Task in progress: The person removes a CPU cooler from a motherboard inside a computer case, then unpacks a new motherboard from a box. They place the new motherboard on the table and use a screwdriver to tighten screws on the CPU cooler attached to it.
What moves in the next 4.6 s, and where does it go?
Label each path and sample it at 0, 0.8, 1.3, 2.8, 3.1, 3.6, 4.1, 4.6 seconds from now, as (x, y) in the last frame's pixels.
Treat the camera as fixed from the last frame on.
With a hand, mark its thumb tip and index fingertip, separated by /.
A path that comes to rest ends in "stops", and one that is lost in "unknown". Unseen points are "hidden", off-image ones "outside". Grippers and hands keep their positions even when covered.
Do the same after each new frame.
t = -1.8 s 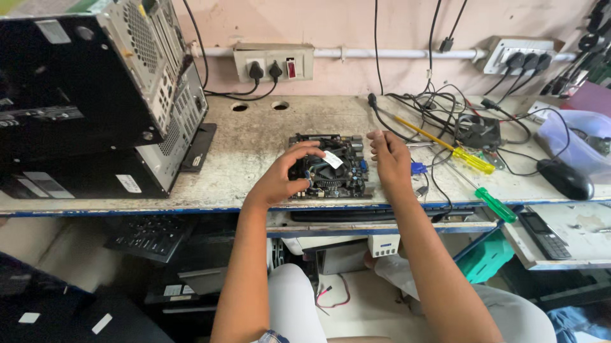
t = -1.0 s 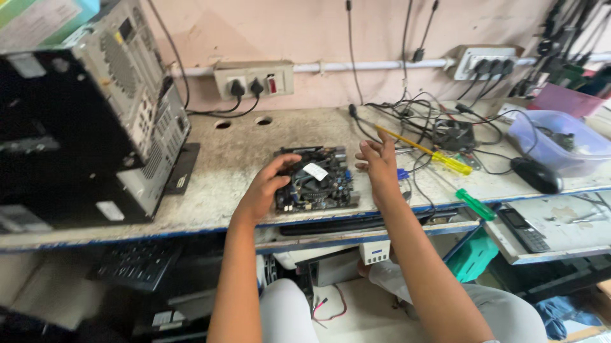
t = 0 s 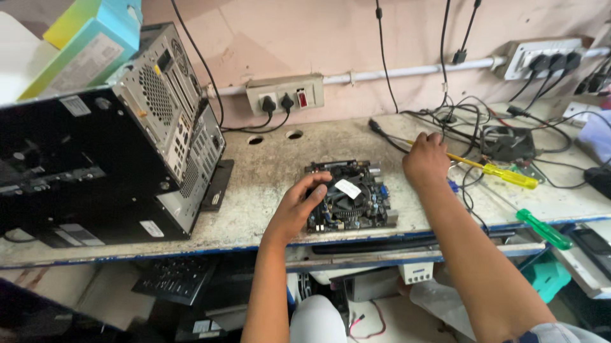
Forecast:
long yellow screwdriver: (468, 162) (450, 146) (407, 73) (384, 84) (368, 82) (378, 85) (370, 82) (360, 87)
left hand: (325, 188)/(330, 179) (325, 186)/(330, 179) (327, 189)/(331, 180) (330, 191)/(329, 179) (331, 187)/(330, 177) (330, 189)/(328, 179) (323, 175)/(324, 171) (360, 123)/(369, 116)
right hand: (416, 155)/(423, 143) (403, 132)/(403, 123) (405, 129)/(420, 106) (361, 140)/(361, 127) (352, 147)/(354, 132) (357, 146)/(362, 142) stops

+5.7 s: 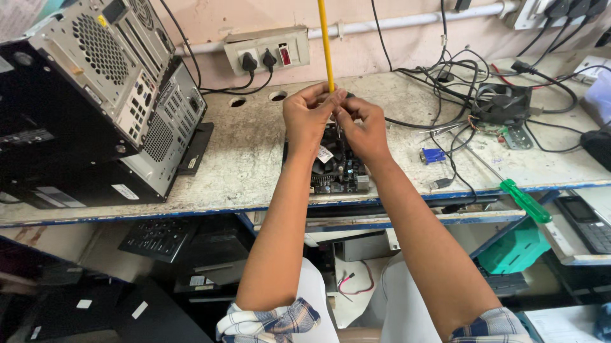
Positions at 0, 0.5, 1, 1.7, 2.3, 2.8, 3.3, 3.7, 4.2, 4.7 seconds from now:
long yellow screwdriver: (325, 33) (320, 30) (338, 35) (336, 34) (329, 34) (342, 33) (334, 35) stops
left hand: (341, 93)/(337, 86) (336, 87)/(340, 84) (333, 94)/(343, 87) (337, 90)/(350, 89) (339, 88)/(350, 87) (342, 89)/(352, 87) (343, 92)/(347, 86) (345, 91)/(349, 84) (342, 94)/(342, 86) (339, 90)/(343, 82)
right hand: (338, 111)/(336, 112) (333, 118)/(332, 110) (337, 114)/(335, 116) (338, 120)/(335, 114) (339, 122)/(334, 116) (340, 120)/(339, 119) (340, 121)/(340, 121) stops

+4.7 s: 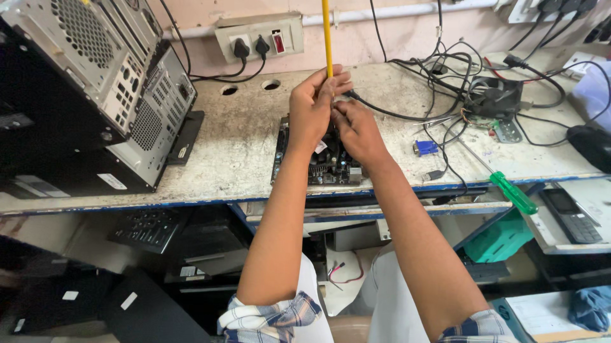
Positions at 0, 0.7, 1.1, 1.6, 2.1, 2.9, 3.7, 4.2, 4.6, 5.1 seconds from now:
long yellow screwdriver: (327, 24) (344, 20) (338, 18) (338, 22) (338, 19) (335, 19) (321, 12) (394, 8) (362, 24) (328, 27)
left hand: (334, 79)/(338, 70) (333, 79)/(347, 75) (336, 81)/(339, 79) (342, 87)/(342, 83) (341, 82)/(347, 81) (340, 83)/(338, 80) (339, 82)/(339, 81) (335, 84)/(349, 86) (344, 100)/(360, 103) (326, 103)/(345, 112)
right hand: (335, 115)/(333, 113) (334, 114)/(331, 113) (332, 114)/(331, 118) (335, 114)/(333, 106) (333, 117)/(332, 109) (332, 117)/(331, 110) (331, 116)/(329, 111) (337, 120)/(333, 118) (334, 141)/(334, 145) (328, 149)/(332, 142)

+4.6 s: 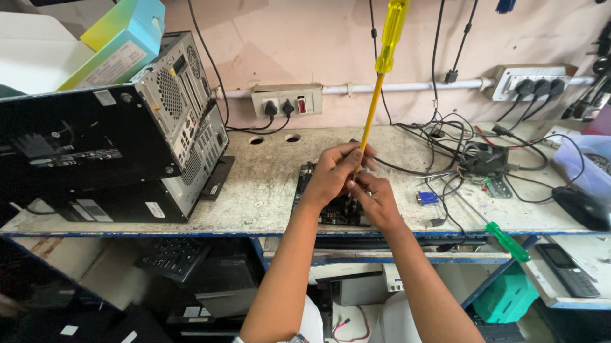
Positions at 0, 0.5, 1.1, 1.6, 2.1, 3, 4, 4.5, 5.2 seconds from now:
black motherboard with CPU cooler: (335, 200) (335, 200) (335, 200) (335, 200) (335, 200) (335, 200) (335, 200) (338, 197) (334, 187)
long yellow screwdriver: (375, 97) (350, 97) (350, 98) (352, 98) (362, 98) (356, 100) (356, 98) (346, 96) (320, 102)
left hand: (360, 151)/(373, 154) (346, 152)/(361, 161) (347, 151)/(361, 160) (348, 154)/(360, 162) (357, 147)/(368, 146) (369, 82)/(358, 71) (350, 157)/(362, 155) (345, 160)/(349, 161) (336, 157)/(342, 153)
right hand: (350, 184)/(348, 188) (345, 190)/(347, 185) (346, 186)/(344, 185) (344, 188)/(345, 186) (344, 188)/(345, 188) (343, 189)/(342, 191) (344, 189)/(343, 186) (344, 195)/(345, 187) (352, 179)/(358, 171)

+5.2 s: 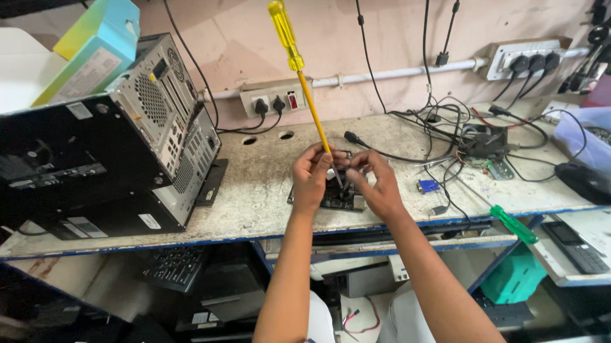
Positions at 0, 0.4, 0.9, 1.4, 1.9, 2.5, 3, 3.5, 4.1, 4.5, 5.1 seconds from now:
long yellow screwdriver: (308, 98) (315, 101) (289, 127) (284, 116) (311, 93) (329, 88) (321, 89) (327, 89) (325, 100) (325, 97) (355, 79)
left hand: (330, 153)/(336, 148) (344, 162)/(340, 156) (344, 154)/(339, 155) (313, 162)/(333, 152) (329, 152)/(348, 142) (337, 153)/(347, 145) (340, 152)/(348, 147) (339, 153)/(349, 151) (341, 156)/(347, 158) (340, 156)/(340, 155) (347, 158)/(347, 154)
right hand: (349, 174)/(354, 165) (352, 169)/(351, 167) (342, 182)/(345, 176) (338, 183)/(342, 174) (339, 183)/(341, 173) (339, 182)/(346, 176) (343, 182)/(344, 177) (341, 184)/(346, 180) (342, 187)/(348, 180) (355, 167)/(355, 163) (355, 58)/(389, 20)

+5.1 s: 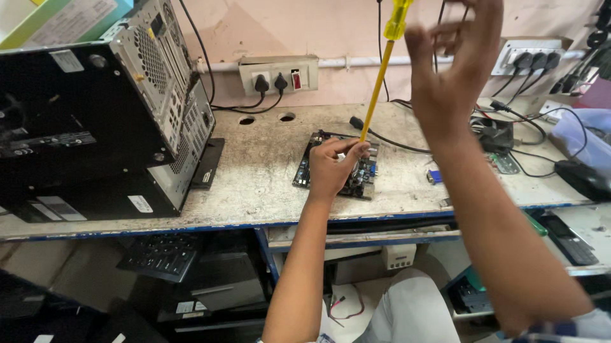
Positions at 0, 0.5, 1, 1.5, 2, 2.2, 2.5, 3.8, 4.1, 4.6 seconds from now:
black motherboard with CPU cooler: (339, 167) (343, 174) (342, 169) (341, 167) (345, 157) (346, 156) (344, 158) (344, 157) (347, 155) (341, 160)
long yellow screwdriver: (385, 62) (453, 69) (416, 127) (387, 130) (388, 133) (389, 132) (388, 133) (385, 132) (386, 140) (390, 133)
left hand: (367, 146)/(367, 142) (352, 141)/(345, 138) (372, 158)/(334, 139) (370, 191)/(341, 152) (376, 197)/(348, 161) (376, 198)/(348, 162) (374, 197)/(347, 160) (370, 197)/(341, 159) (367, 197)/(340, 158) (365, 192)/(336, 154)
right hand: (409, 36)/outside outside (420, 130)/(439, 130) (390, 158)/(391, 145) (388, 172)/(390, 148) (386, 173)/(391, 147) (387, 172)/(389, 151) (387, 162)/(388, 153) (386, 165)/(390, 152) (393, 152)/(394, 142)

